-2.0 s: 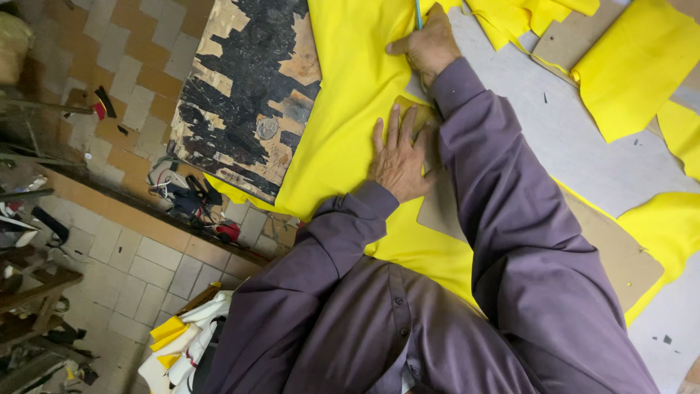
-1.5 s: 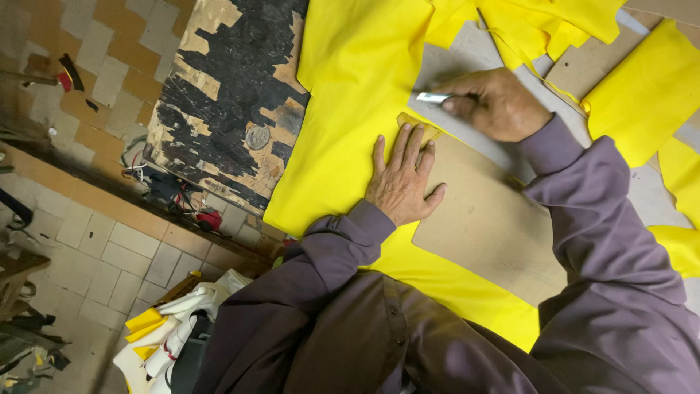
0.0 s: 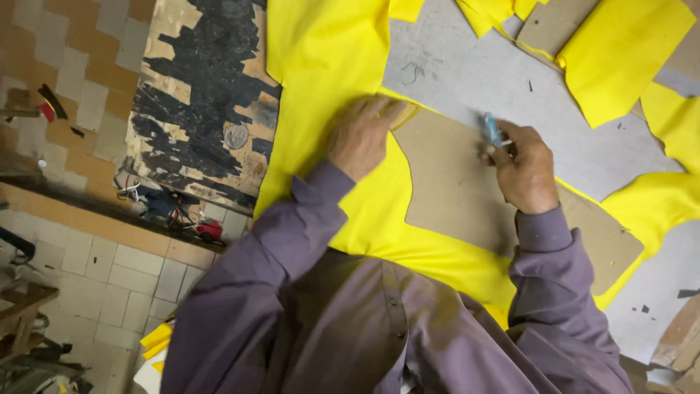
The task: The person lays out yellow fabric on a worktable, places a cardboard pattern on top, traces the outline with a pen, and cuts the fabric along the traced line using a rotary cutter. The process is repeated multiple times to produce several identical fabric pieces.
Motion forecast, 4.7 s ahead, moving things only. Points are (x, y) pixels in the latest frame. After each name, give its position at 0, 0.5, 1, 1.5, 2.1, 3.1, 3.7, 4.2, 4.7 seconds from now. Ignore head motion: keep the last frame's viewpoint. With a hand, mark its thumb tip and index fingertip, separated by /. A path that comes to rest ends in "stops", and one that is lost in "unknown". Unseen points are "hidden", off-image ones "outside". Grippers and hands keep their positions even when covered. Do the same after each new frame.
blue utility knife: (493, 130) hidden hidden hidden hidden (459, 253) (590, 311) (642, 319) (623, 270)
left hand: (392, 124)/(404, 100) (398, 98)/(414, 111) (391, 98)/(413, 108) (393, 103)/(412, 111) (400, 115)/(401, 99) (440, 184)/(483, 179) (413, 212)/(481, 186) (540, 260)/(564, 238) (567, 279)/(632, 250)
right hand: (491, 142)/(493, 120) (402, 144)/(395, 120) (387, 130)/(378, 105) (414, 183)/(410, 162) (396, 247)/(406, 227) (413, 253)/(408, 228) (540, 300)/(541, 279) (631, 323)/(648, 314) (625, 265)/(638, 256)

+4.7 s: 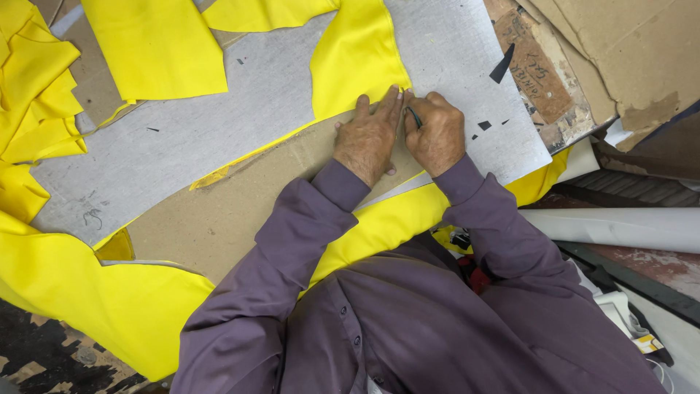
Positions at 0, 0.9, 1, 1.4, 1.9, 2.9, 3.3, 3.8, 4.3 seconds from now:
blue utility knife: (415, 117) (446, 91) (417, 76) (48, 272) (82, 247) (265, 145) (310, 133) (369, 117) (370, 123)
left hand: (386, 176)/(397, 96) (301, 201)/(286, 183) (217, 217)/(193, 208) (167, 226)/(122, 236) (164, 227)/(115, 236) (280, 183)/(239, 164) (280, 186)/(242, 166) (264, 190)/(233, 173) (225, 267)/(179, 253)
right hand: (411, 111)/(408, 94) (483, 81)/(480, 66) (458, 64)/(464, 53) (152, 206)/(125, 209) (121, 234)/(118, 230) (298, 140)/(279, 138) (421, 90)/(407, 88) (428, 73)/(418, 65) (403, 132)/(415, 120)

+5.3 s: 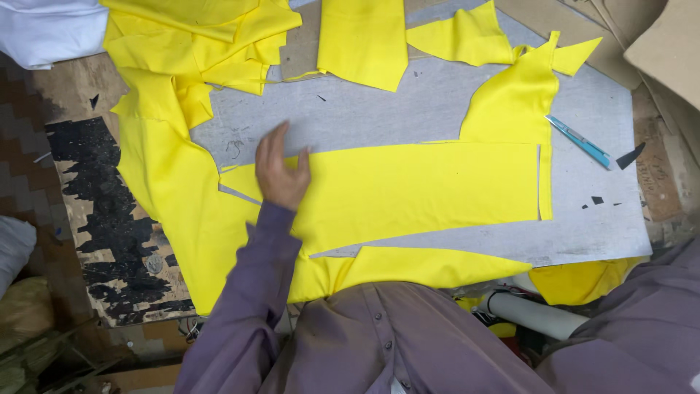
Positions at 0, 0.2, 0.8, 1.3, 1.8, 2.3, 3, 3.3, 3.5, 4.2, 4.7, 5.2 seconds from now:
folded yellow fabric panel: (363, 42) (364, 36) (532, 168) (449, 205) (408, 207) (420, 198) (387, 193) (382, 193) (380, 192) (332, 193) (377, 206) (257, 42)
long yellow fabric panel: (405, 192) (405, 192) (405, 192) (405, 192) (405, 192) (405, 192) hidden hidden hidden (336, 197) (395, 210) (260, 54)
left hand: (306, 151)/(286, 127) (335, 59)/(318, 52) (468, 187)/(460, 169) (421, 204)/(434, 188) (377, 194)/(403, 189) (377, 223)/(373, 201) (255, 192)/(247, 196) (249, 188)/(215, 176) (245, 190)/(205, 171) (243, 190)/(221, 175) (379, 210)/(376, 171) outside
right hand: (667, 185)/(665, 180) (679, 172)/(660, 172) (521, 168)/(528, 150) (474, 185)/(498, 134) (439, 216)/(438, 218) (414, 223)/(424, 210) (535, 190)/(545, 179) (521, 190)/(551, 174) (519, 185)/(533, 184) (392, 180)/(397, 174) (418, 196)/(423, 175) (408, 185)/(417, 161)

